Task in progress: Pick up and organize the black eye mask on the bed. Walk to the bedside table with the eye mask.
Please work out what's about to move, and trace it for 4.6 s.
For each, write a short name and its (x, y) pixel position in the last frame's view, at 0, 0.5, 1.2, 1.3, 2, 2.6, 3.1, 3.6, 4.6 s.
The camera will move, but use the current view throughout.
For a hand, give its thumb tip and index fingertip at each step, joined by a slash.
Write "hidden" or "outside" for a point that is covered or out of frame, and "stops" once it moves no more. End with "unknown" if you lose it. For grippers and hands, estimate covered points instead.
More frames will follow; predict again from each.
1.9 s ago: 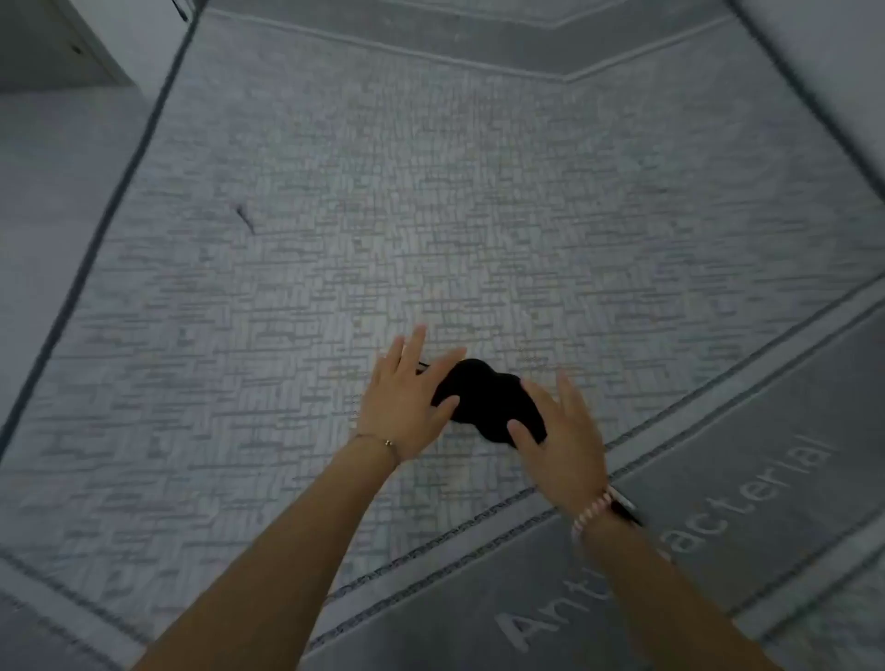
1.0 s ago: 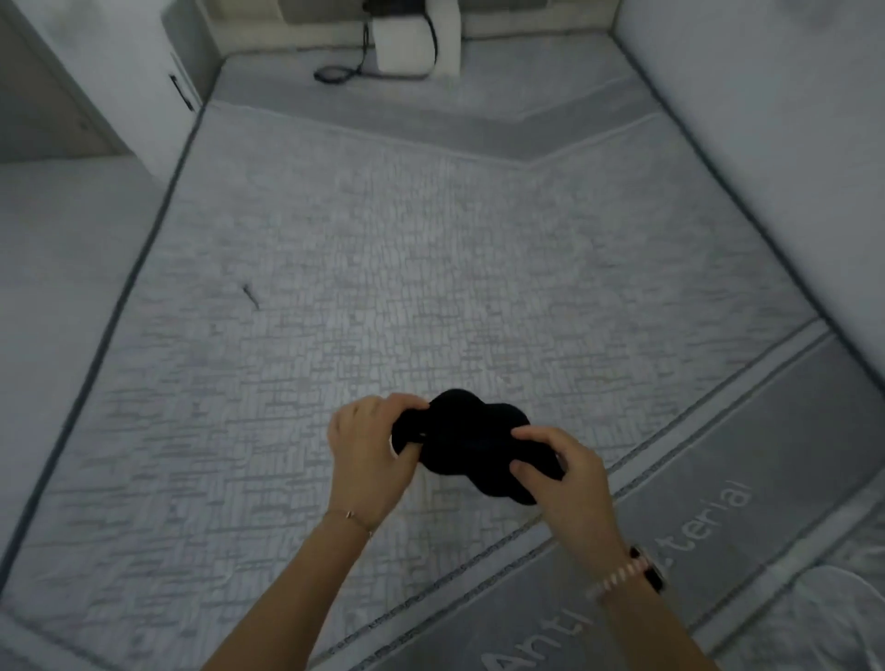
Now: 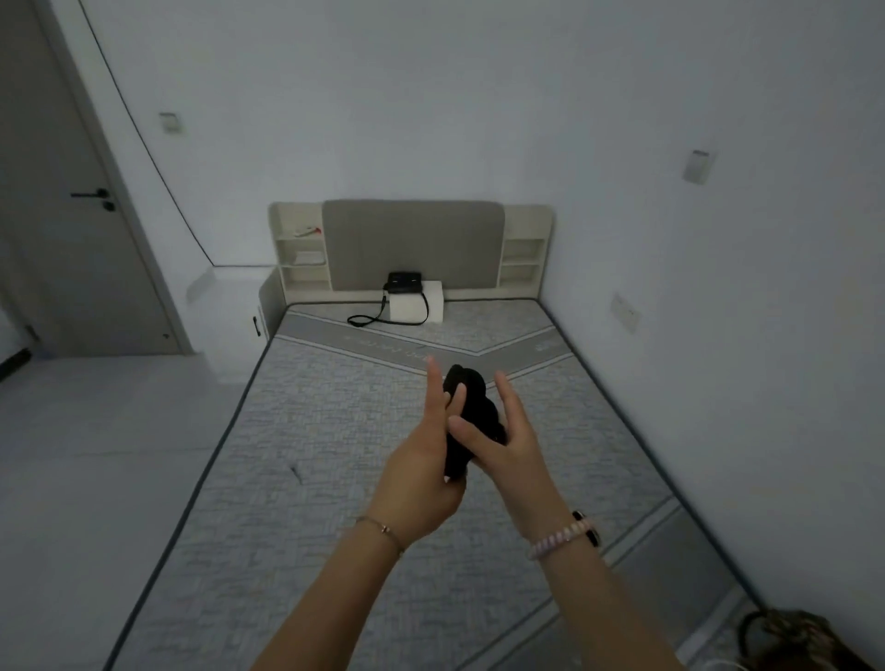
black eye mask: (472, 419) (475, 416) (431, 408) (416, 406) (411, 413) (445, 460) (440, 403) (444, 411) outside
left hand: (465, 461)/(427, 362) (454, 426)/(464, 395) (422, 417)/(415, 381) (409, 414)/(404, 377) (398, 422)/(399, 384) (430, 452)/(449, 420) (431, 417)/(423, 368) (427, 432)/(426, 379) outside
right hand: (450, 421)/(492, 371) (489, 424)/(484, 395) (475, 447)/(482, 427) (494, 443)/(490, 434) (528, 404)/(520, 399) (447, 444)/(445, 403) (464, 421)/(486, 368) (463, 436)/(465, 392) outside

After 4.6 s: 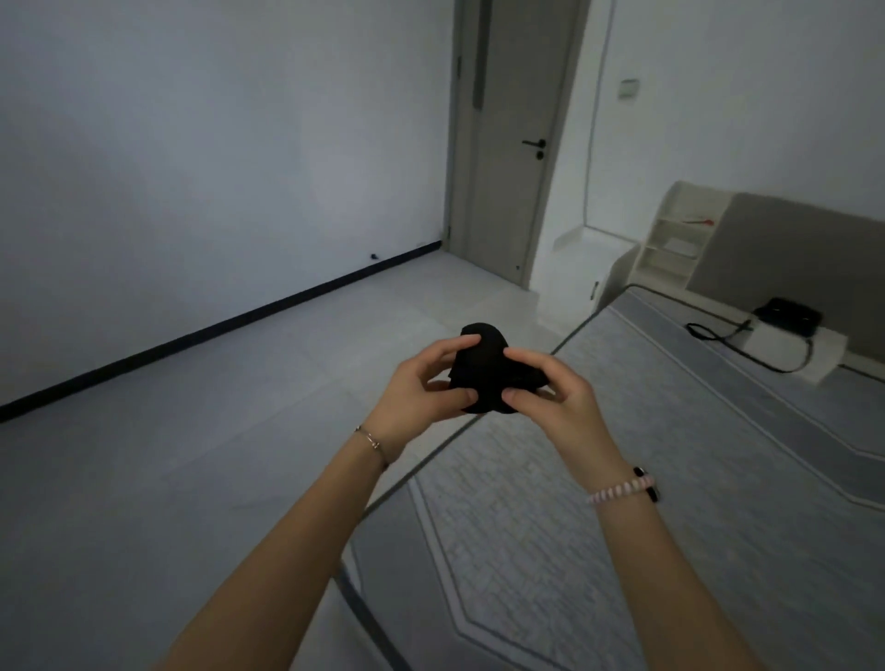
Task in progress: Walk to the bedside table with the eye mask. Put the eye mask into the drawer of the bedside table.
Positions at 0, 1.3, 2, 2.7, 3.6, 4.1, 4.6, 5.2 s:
black eye mask: (487, 369) (305, 206) (454, 180) (573, 164) (664, 182) (691, 215) (696, 239) (692, 239)
left hand: (473, 396)/(476, 344) (283, 208)/(292, 183) (438, 181)/(451, 164) (561, 165)/(573, 151) (654, 184)/(667, 172) (678, 213)/(681, 214) (688, 239)/(683, 251) (682, 243)/(682, 254)
right hand: (508, 394)/(505, 355) (301, 212)/(304, 192) (448, 183)/(456, 169) (570, 168)/(579, 157) (664, 185)/(670, 174) (689, 219)/(698, 210) (693, 243)/(703, 235) (688, 240)/(698, 237)

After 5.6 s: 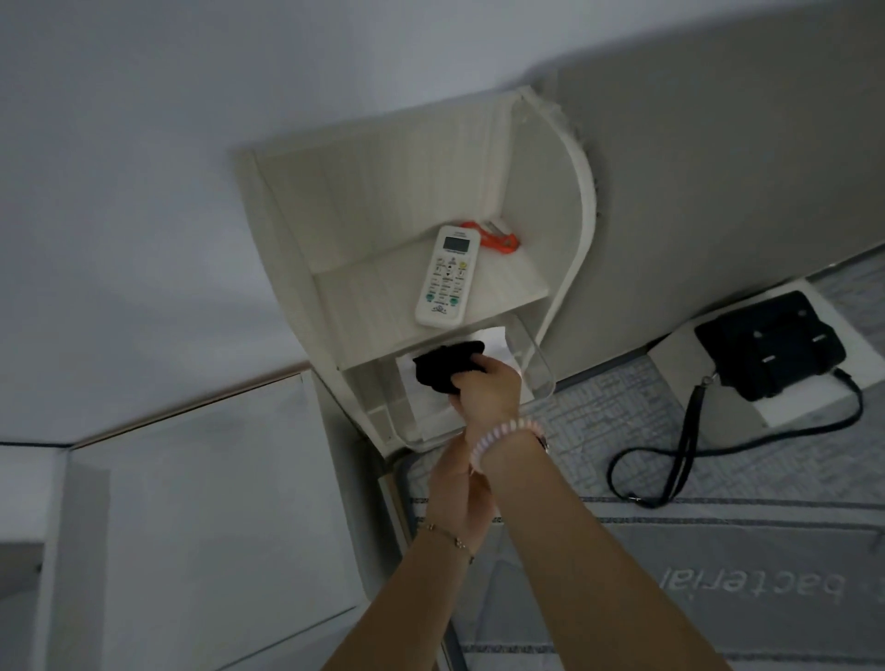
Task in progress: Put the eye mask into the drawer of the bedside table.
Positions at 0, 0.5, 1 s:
clear plastic drawer tray with white paper: (463, 380) (457, 376) (453, 366)
left hand: (484, 442)/(490, 440) (496, 437)/(490, 412) (472, 445)/(445, 415)
right hand: (453, 383)/(451, 361) (476, 374)/(472, 370) (482, 435)/(502, 398)

